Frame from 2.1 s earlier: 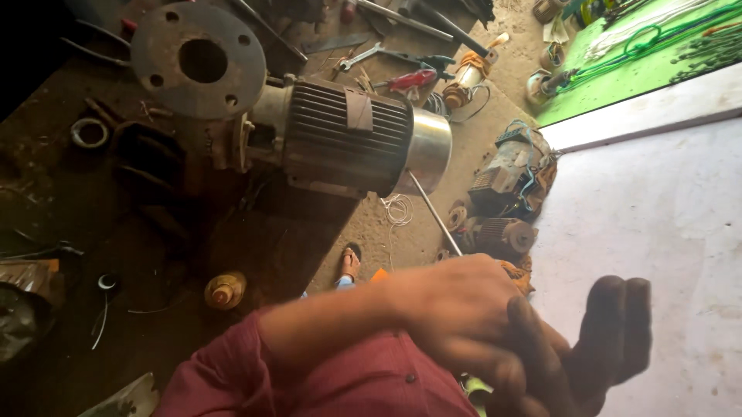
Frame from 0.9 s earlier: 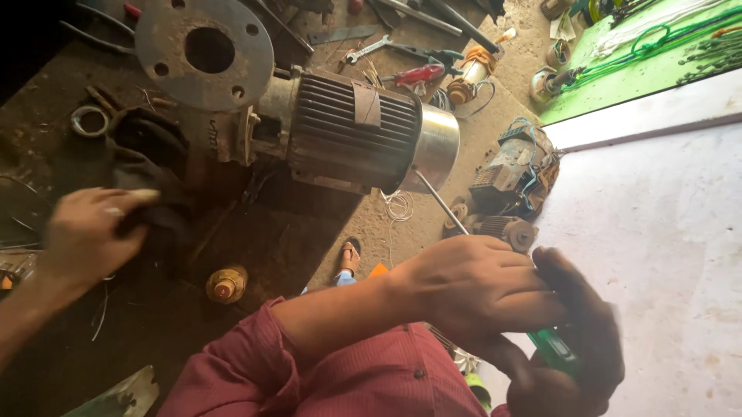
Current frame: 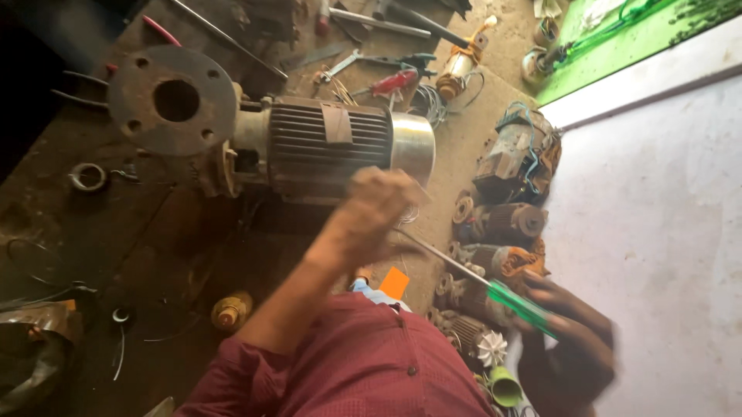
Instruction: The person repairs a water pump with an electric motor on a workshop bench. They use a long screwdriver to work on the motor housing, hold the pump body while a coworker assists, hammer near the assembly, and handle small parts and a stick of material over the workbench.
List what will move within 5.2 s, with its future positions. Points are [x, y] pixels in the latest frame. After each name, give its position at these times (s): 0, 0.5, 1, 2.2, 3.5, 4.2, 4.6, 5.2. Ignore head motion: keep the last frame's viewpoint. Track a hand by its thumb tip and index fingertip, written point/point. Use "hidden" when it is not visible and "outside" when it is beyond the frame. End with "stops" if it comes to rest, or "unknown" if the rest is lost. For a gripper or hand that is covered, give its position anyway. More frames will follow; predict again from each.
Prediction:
long green-handled screwdriver: [473, 276] [460, 291] [453, 296] [433, 264] [472, 269] [448, 277] [428, 253] [464, 278]
left hand: [416, 246]/[420, 200] [406, 189]/[387, 156] [403, 192]/[387, 177] [500, 357]/[500, 342] [392, 193]/[390, 185] [461, 281]/[473, 261] [499, 313]/[503, 307] [363, 205]/[341, 161]
right hand: [511, 311]/[549, 313] [509, 385]/[515, 371] [465, 364]/[475, 367] [465, 372]/[483, 330] [512, 313]/[528, 326] [458, 324]/[481, 304] [474, 298]/[505, 273] [491, 324]/[525, 304]

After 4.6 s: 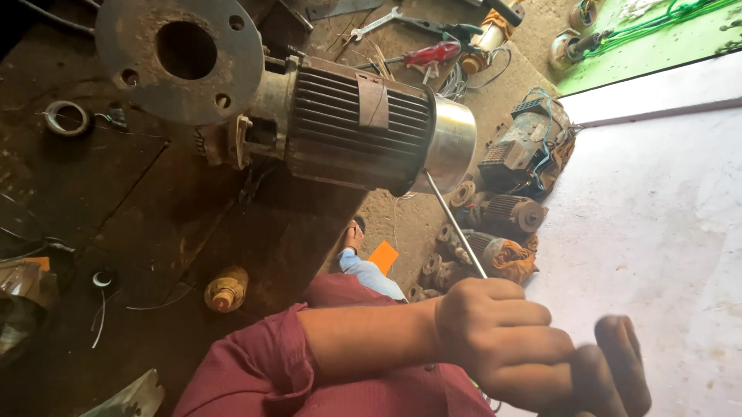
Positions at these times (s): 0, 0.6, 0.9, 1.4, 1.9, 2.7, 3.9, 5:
long green-handled screwdriver: [482, 273] [513, 303] [568, 286] [497, 177] [499, 164] [529, 174] [532, 173] [530, 185]
water pump with electric motor: [304, 116] [304, 116] [304, 116] [295, 126] [275, 146] [258, 149] stops
left hand: [565, 363]/[575, 360] [414, 205]/[402, 149] [249, 10]/outside [225, 26]/outside [182, 118]/[104, 123] [413, 105]/[389, 49] [397, 101]/[378, 48] [398, 110]/[380, 55]
right hand: [528, 333]/[591, 325] [533, 356]/[586, 350] [613, 367]/[650, 363] [501, 241]/[501, 230] [533, 217]/[534, 190] [585, 223]/[568, 194] [615, 220]/[593, 186] [600, 232]/[588, 202]

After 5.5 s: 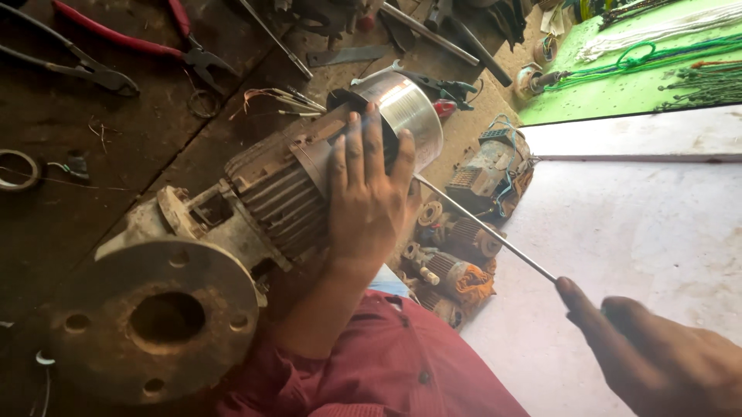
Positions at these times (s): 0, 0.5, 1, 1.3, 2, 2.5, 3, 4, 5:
long green-handled screwdriver: [527, 259] [529, 264] [529, 262] [530, 263] [528, 264] [523, 269] [523, 266] [465, 89] [507, 224]
water pump with electric motor: [262, 208] [262, 208] [262, 208] [262, 208] [262, 208] [262, 208] [262, 208] [282, 194] hidden
left hand: [414, 180]/[402, 130] [415, 184]/[404, 131] [416, 189]/[403, 134] [414, 186]/[403, 133] [412, 190]/[403, 136] [413, 194]/[401, 140] [417, 191]/[397, 129] [182, 355]/[64, 404] unknown
right hand: [600, 325]/[569, 282] [580, 332]/[579, 291] [586, 322]/[577, 279] [595, 330]/[577, 290] [592, 328]/[580, 283] [610, 344]/[561, 300] [562, 319]/[561, 288] [457, 133]/[435, 125] [478, 251]/[461, 230]

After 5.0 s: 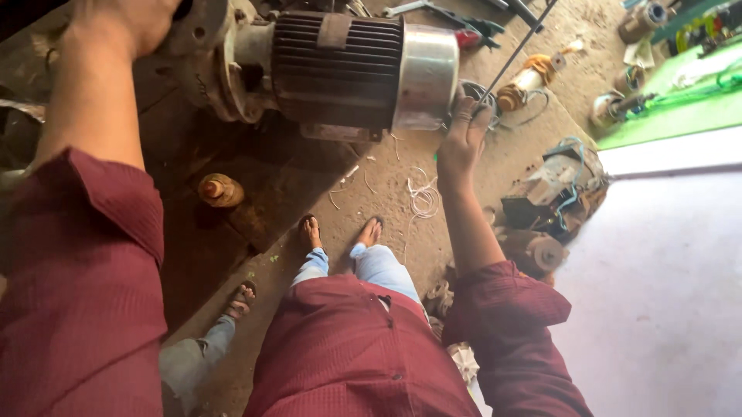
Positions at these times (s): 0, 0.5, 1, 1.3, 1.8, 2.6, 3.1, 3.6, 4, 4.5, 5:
long green-handled screwdriver: [501, 73] [492, 147] [422, 222] [387, 203] [377, 199] [379, 195] [381, 193] stops
right hand: [471, 99]/[461, 92] [464, 198]/[464, 185] [421, 266]/[420, 252] [390, 251]/[387, 237] [365, 245]/[367, 230] [365, 240]/[373, 226] [372, 238]/[371, 224] [368, 233]/[375, 220] [367, 234]/[375, 221] [367, 232]/[374, 220] [377, 228]/[367, 225]

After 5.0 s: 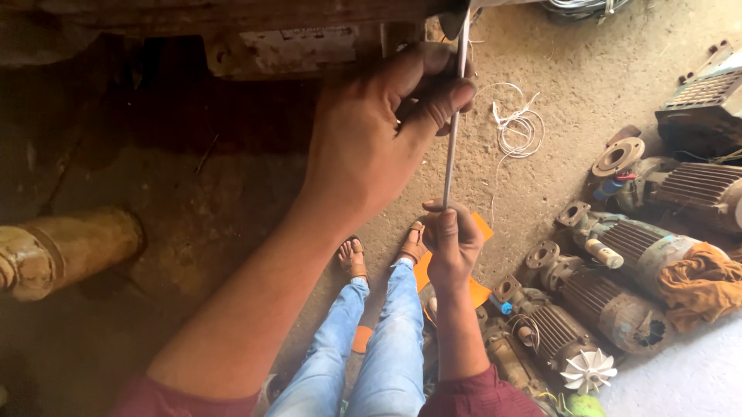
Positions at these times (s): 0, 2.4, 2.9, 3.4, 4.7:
long green-handled screwdriver: [452, 145] hidden outside outside [462, 65]
water pump with electric motor: [284, 23] hidden [294, 124] stops

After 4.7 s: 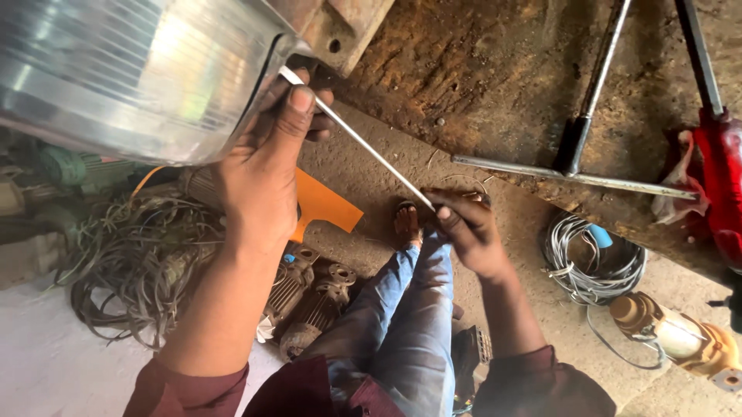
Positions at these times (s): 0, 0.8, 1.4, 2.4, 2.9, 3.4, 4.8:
long green-handled screwdriver: [383, 160] [392, 156] [390, 151] [388, 168] [400, 162] [403, 190] outside
water pump with electric motor: [174, 41] [174, 41] [174, 41] [174, 41] [174, 41] [174, 41] outside
left hand: [298, 101]/[297, 76] [299, 98]/[305, 75] [297, 105]/[304, 82] outside unknown
right hand: [441, 214]/[427, 196] [437, 211]/[442, 187] [452, 203]/[448, 181] [443, 209]/[433, 192] [466, 204]/[453, 192] [445, 240]/[442, 220] outside

